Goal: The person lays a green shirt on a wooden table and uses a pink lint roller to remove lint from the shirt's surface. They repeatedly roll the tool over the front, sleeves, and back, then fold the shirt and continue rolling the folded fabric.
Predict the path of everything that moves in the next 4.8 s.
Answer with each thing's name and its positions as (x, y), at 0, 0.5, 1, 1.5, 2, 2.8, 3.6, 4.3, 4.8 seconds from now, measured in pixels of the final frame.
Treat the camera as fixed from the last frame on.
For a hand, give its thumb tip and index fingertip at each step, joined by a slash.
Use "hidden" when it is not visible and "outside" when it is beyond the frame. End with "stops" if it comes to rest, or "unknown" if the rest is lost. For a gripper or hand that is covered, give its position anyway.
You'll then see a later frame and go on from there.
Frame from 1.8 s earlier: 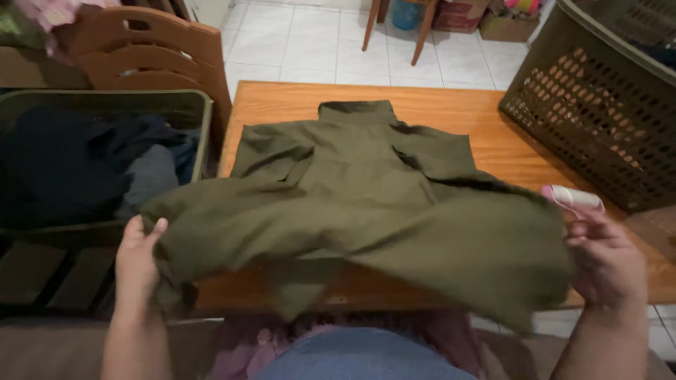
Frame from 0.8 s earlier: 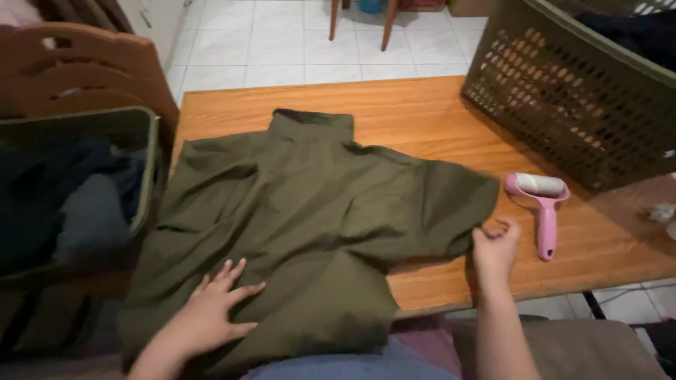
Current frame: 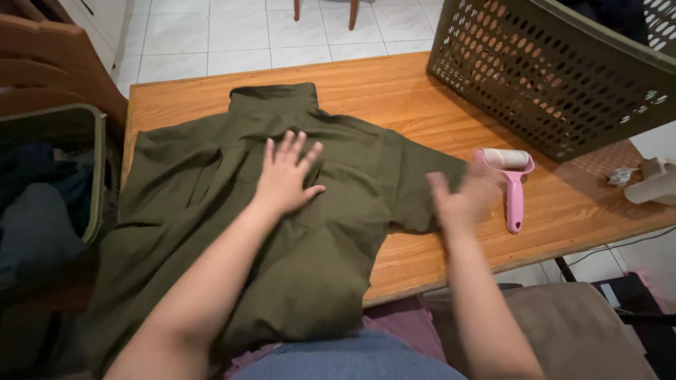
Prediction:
olive green short-sleeved shirt: (269, 216) (269, 216) (269, 216) (269, 216) (269, 216) (269, 216) (269, 216) (279, 227) (380, 207)
pink lint roller: (511, 176) (421, 199) (315, 177) (432, 192) (386, 161) (420, 161) (440, 226) (338, 198) (467, 162)
left hand: (325, 194)/(319, 149) (303, 269)/(297, 220) (293, 254)/(294, 214) (329, 200)/(310, 166) (331, 210)/(302, 167) (333, 214)/(303, 165) (330, 210)/(299, 162) (242, 278)/(237, 240) (401, 247)/(397, 226)
right hand: (429, 182)/(479, 156) (443, 222)/(440, 200) (331, 191)/(329, 178) (448, 207)/(445, 193) (400, 171)/(398, 160) (434, 169)/(435, 159) (456, 239)/(452, 224) (346, 232)/(365, 211) (490, 173)/(492, 170)

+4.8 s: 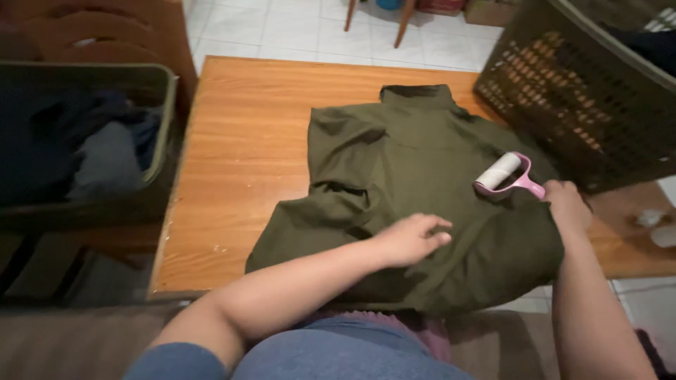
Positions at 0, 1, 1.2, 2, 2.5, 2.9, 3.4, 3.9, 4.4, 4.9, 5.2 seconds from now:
pink lint roller: (515, 179) (414, 170) (352, 148) (371, 160) (278, 141) (408, 202) (354, 109) (448, 173) (427, 124) (462, 184) (438, 122)
left hand: (440, 236)/(438, 218) (334, 223)/(331, 190) (325, 230)/(323, 205) (256, 193)/(243, 188) (250, 186)/(238, 187) (260, 163)/(254, 160) (332, 192)/(319, 153) (338, 186)/(325, 150) (335, 188)/(322, 152) (336, 189)/(323, 154) (320, 181)/(311, 148)
right hand: (538, 194)/(540, 191) (432, 194)/(435, 172) (367, 165)/(365, 152) (403, 185)/(394, 170) (305, 157)/(301, 145) (433, 221)/(431, 204) (362, 121)/(366, 113) (452, 207)/(456, 192) (431, 140)/(434, 133) (465, 205)/(470, 196) (433, 139)/(442, 127)

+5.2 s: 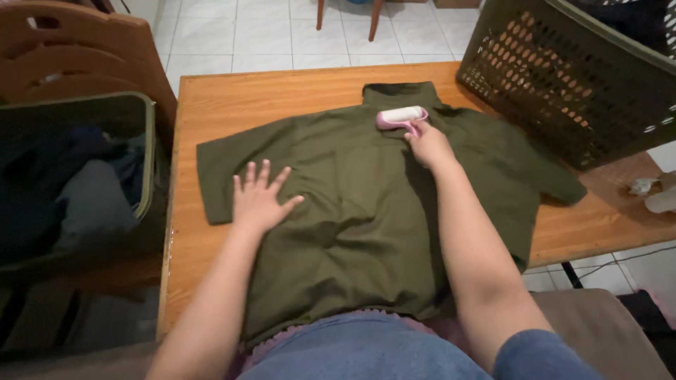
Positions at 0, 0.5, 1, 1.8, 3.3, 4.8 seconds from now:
olive green short-sleeved shirt: (386, 201) (332, 213) (336, 208) (324, 173) (346, 208) (338, 191)
pink lint roller: (407, 123) (551, 201) (558, 201) stops
left hand: (301, 201)/(284, 169) (222, 203)/(193, 172) (266, 241)/(240, 210) (233, 211)/(196, 218) (179, 261)/(153, 231) (253, 260)/(205, 233)
right hand: (405, 138)/(411, 124) (539, 208)/(555, 199) (401, 237)/(412, 192) (407, 172)/(427, 147) (518, 235)/(555, 208) (434, 243)/(450, 215)

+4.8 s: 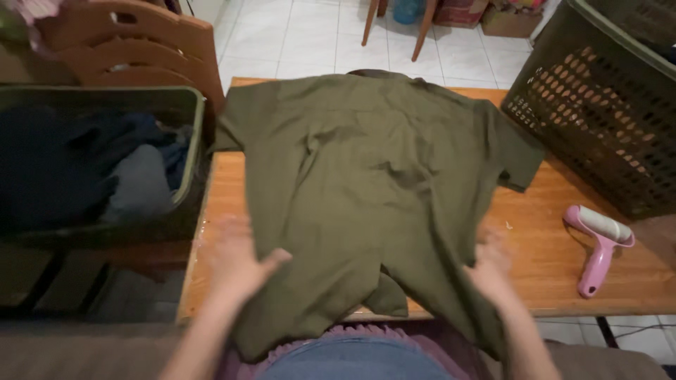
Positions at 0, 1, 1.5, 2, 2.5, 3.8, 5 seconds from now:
olive green short-sleeved shirt: (368, 195) (355, 217) (358, 193) (364, 183) (364, 196) stops
pink lint roller: (602, 242) (602, 242) (602, 242) (602, 242) (586, 218) (513, 305) (493, 189)
left hand: (278, 251)/(237, 219) (305, 236)/(302, 201) (358, 244)/(367, 194) (382, 263)/(389, 212) (381, 264)/(388, 224) (390, 260)/(392, 237) (416, 286)/(435, 256)
right hand: (457, 262)/(477, 236) (480, 231)/(495, 201) (449, 165)/(476, 141) (433, 253)/(441, 193) (561, 236)/(598, 215) (525, 318)/(523, 299) (496, 202)/(506, 196)

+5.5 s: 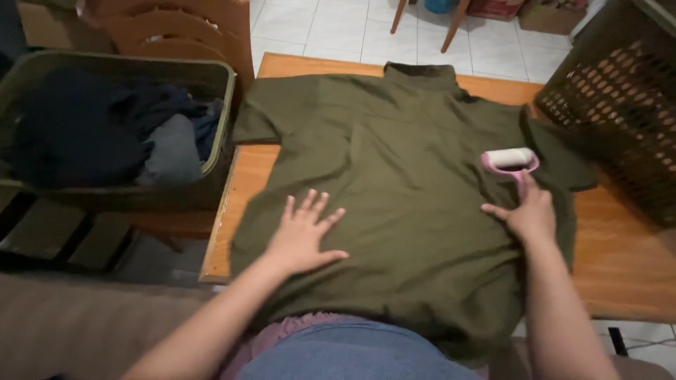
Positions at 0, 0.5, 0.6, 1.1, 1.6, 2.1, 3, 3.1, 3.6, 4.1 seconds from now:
pink lint roller: (515, 170) (419, 229) (380, 212) (413, 222) (384, 134) (465, 211) (389, 176) (431, 206) (313, 236) (397, 242)
left hand: (347, 258)/(344, 209) (308, 183)/(311, 157) (302, 179)/(302, 156) (304, 186)/(293, 161) (303, 185)/(292, 162) (304, 185)/(295, 165) (300, 183)/(296, 177) (300, 183)/(297, 177) (265, 203)/(269, 191) (283, 221)/(283, 211)
right hand: (483, 210)/(529, 171) (442, 238)/(436, 219) (398, 219)/(392, 205) (428, 237)/(422, 219) (389, 145)/(394, 134) (479, 225)/(482, 211) (407, 188)/(405, 172) (449, 219)/(445, 203) (333, 239)/(322, 229) (419, 248)/(407, 238)

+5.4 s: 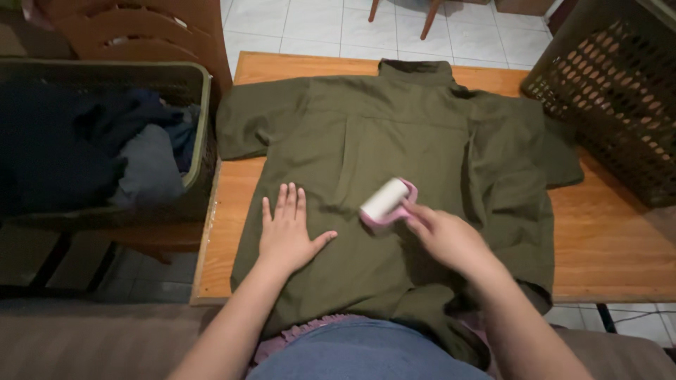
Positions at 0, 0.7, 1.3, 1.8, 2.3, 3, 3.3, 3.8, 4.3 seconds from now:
olive green short-sleeved shirt: (399, 190) (399, 190) (399, 190) (399, 190) (390, 198) (393, 146) (390, 147) (385, 159) (384, 157)
pink lint roller: (396, 209) (461, 239) (416, 138) (613, 224) (620, 220) (620, 220) (620, 220) (620, 220) (578, 226)
left hand: (334, 235)/(297, 187) (332, 231)/(297, 188) (331, 234)/(297, 190) (323, 225)/(292, 184) (265, 237)/(265, 223) (329, 224)/(314, 180) (312, 217)/(316, 206) (342, 279)/(342, 237) (395, 275)/(397, 262)
right hand: (411, 222)/(407, 204) (468, 255)/(463, 239) (413, 146)/(416, 138) (603, 248)/(603, 251) (481, 248)/(506, 217) (408, 236)/(421, 188) (438, 227)/(421, 212) (456, 279)/(451, 245) (563, 250)/(583, 226)

